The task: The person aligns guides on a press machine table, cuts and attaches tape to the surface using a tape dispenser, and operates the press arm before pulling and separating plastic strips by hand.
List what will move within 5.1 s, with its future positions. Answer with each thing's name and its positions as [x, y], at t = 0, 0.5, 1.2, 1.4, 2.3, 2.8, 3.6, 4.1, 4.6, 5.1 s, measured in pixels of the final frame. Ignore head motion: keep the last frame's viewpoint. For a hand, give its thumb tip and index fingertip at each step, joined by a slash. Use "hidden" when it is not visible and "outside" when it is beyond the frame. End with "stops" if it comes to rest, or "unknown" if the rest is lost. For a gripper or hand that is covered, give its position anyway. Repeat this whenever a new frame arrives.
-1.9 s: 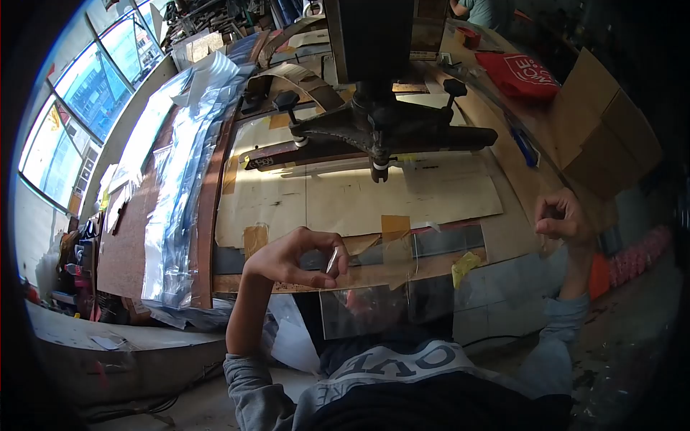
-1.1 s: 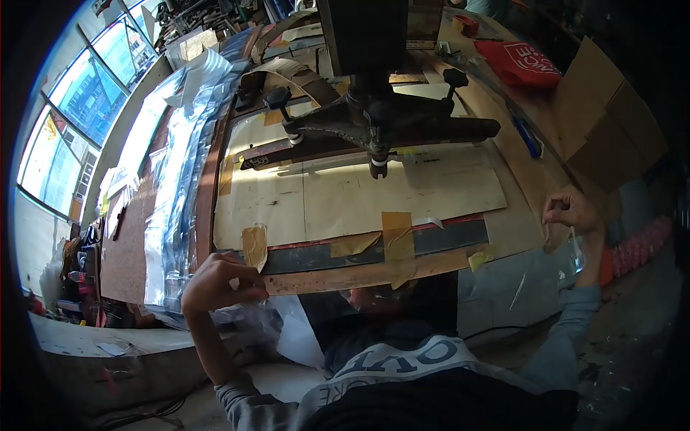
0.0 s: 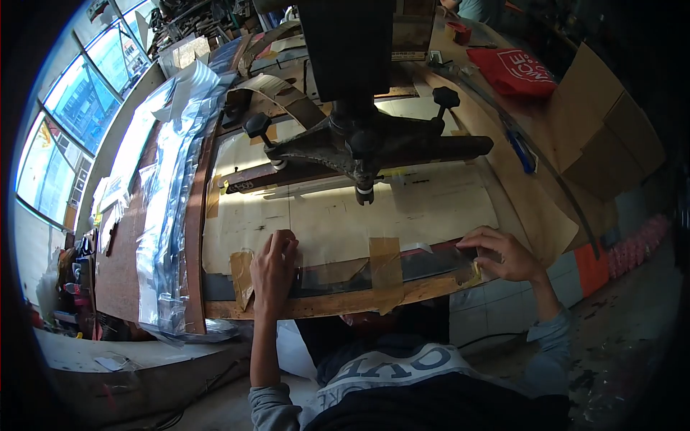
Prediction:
clear plastic sheet: [383, 264] [361, 270] [349, 274] [348, 271] [359, 275] [366, 269] [369, 268] [388, 275] [354, 310] [391, 222]
small piece of yellow tape: [472, 276] hidden hidden hidden hidden [602, 210] [564, 213] stops
left hand: [293, 242]/[289, 239] [292, 241]/[288, 238] [292, 244]/[263, 219] [291, 244]/[261, 220] [292, 244]/[281, 225] [287, 242]/[274, 227] [287, 244]/[282, 234] [318, 262]/[316, 256] [213, 290]/[204, 295] [282, 219]/[267, 213]
right hand: [475, 264]/[463, 247] [419, 311]/[424, 287] [411, 312]/[408, 311] [414, 314]/[413, 314] [465, 324]/[479, 318] [610, 210]/[606, 196] [562, 210]/[566, 204] [451, 264]/[465, 234] [499, 285]/[493, 281] [520, 167]/[522, 151]

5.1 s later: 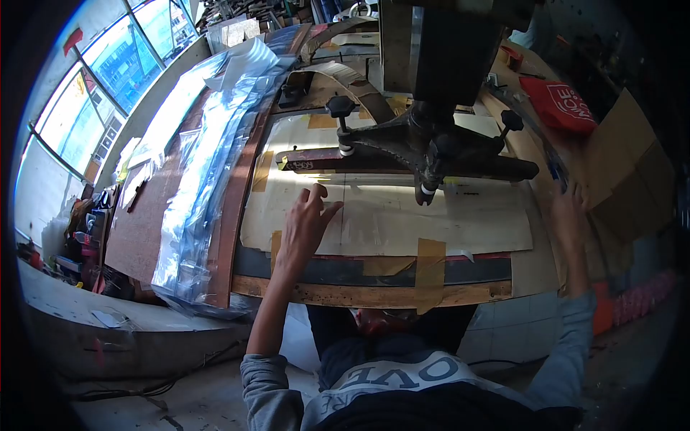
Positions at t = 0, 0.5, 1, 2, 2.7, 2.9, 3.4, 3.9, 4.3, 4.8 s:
clear plastic sheet: [442, 226] [424, 225] [434, 207] [438, 204] [441, 204] [438, 206] [437, 209] stops
left hand: [337, 205]/[323, 196] [384, 273]/[365, 227] [378, 235]/[359, 196] [378, 227]/[355, 192] [379, 223]/[364, 200] stops
right hand: [558, 196]/[562, 182] [495, 244]/[493, 217] [514, 231]/[526, 205] [542, 186]/[548, 181] [544, 185]/[547, 179] stops

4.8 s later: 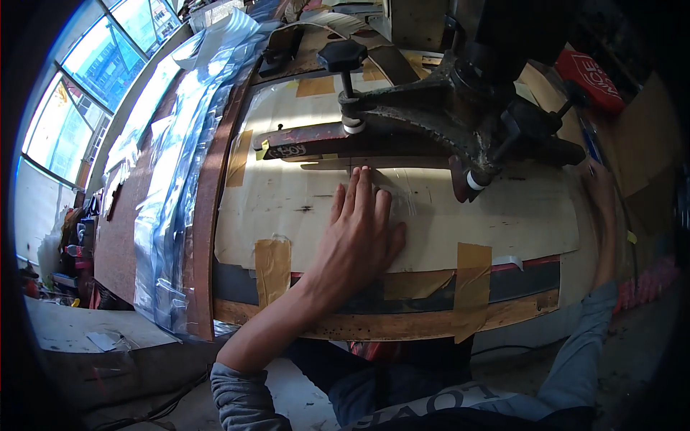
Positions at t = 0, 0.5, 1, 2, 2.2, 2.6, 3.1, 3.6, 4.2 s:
clear plastic sheet: [470, 203] [471, 203] [470, 204] [491, 189] [496, 188] [496, 184] [491, 208] stops
left hand: [397, 225]/[375, 188] [399, 227]/[378, 187] [399, 224]/[379, 194] [393, 224]/[383, 188] [395, 226]/[381, 193] [395, 223]/[382, 189] [332, 292]/[320, 260] [311, 332]/[306, 309] [317, 334]/[301, 300]
right hand: [586, 166]/[588, 165] [587, 166]/[585, 161] [587, 166]/[585, 162] [586, 172]/[589, 173] [586, 171]/[590, 174] [588, 171]/[593, 167] [550, 280]/[557, 267] [528, 324]/[539, 295] [515, 324]/[538, 307]

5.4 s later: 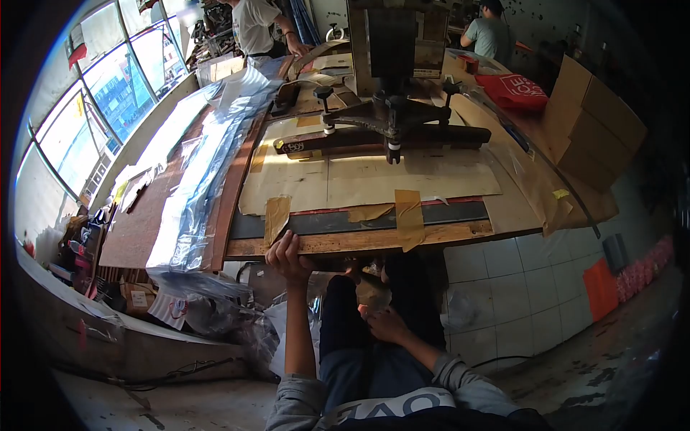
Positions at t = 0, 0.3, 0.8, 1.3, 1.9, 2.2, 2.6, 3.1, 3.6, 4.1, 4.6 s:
left hand: [304, 254]/[295, 235] [307, 244]/[299, 230] [384, 229]/[384, 212] [382, 229]/[384, 212] [382, 229]/[384, 213] [382, 230]/[384, 212] [381, 229]/[383, 212] [381, 230]/[380, 212] [383, 229]/[381, 212] [382, 228]/[382, 213] [331, 187]/[329, 162]
right hand: [371, 327]/[368, 317] [368, 311]/[367, 302] [411, 236]/[415, 216] stops

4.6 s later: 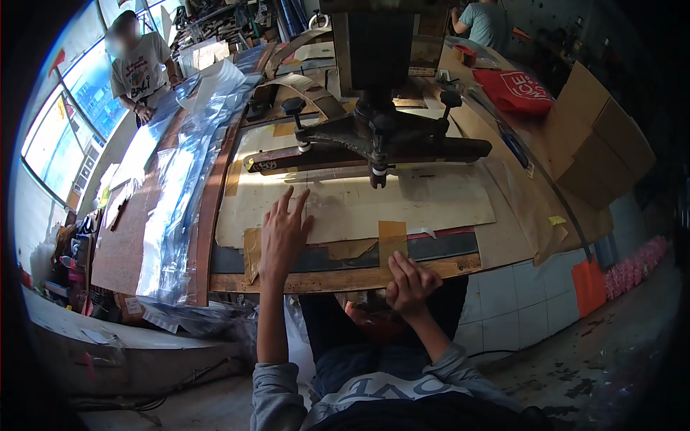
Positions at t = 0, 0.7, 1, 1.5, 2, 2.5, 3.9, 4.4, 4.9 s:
clear plastic sheet: [397, 191] [396, 185] [397, 185] [393, 189] [391, 194] [389, 201] [395, 217] [399, 224] [388, 212]
left hand: [309, 219]/[306, 191] [306, 208]/[309, 197] [304, 208]/[307, 198] [300, 204]/[303, 195] [298, 202]/[301, 196] [319, 228]/[304, 208] [334, 222]/[311, 196] [325, 239]/[319, 206] [282, 209]/[271, 197]
right hand: [391, 281]/[391, 259] [464, 202]/[453, 174] [460, 204]/[444, 171] [461, 202]/[447, 175] [477, 187]/[466, 176] [480, 183]/[469, 170] [493, 239]/[480, 230] [469, 224]/[478, 200] [504, 195]/[510, 201]

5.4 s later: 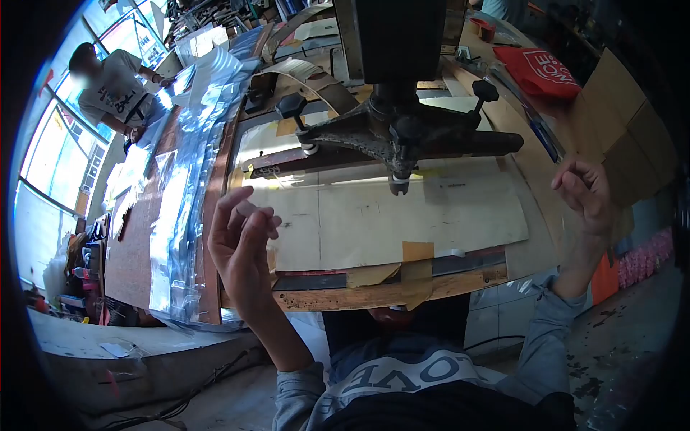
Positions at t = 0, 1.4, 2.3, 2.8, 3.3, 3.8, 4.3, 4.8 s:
clear plastic sheet: [415, 226] [160, 162] [213, 146] [244, 135] [318, 184] [588, 197] stops
left hand: [258, 214]/[246, 186] [63, 242]/[69, 239] [71, 205]/[77, 202] [76, 179]/[81, 173] [67, 192]/[75, 196] [320, 274]/[310, 254] [302, 268]/[307, 250] [305, 263]/[308, 239]
right hand: [565, 175]/[559, 188] outside/[359, 5] [392, 1]/[419, 8] [462, 23]/[470, 30] [588, 152]/[591, 151] [534, 223]/[544, 186] [494, 243]/[478, 221] [492, 236]/[478, 213]

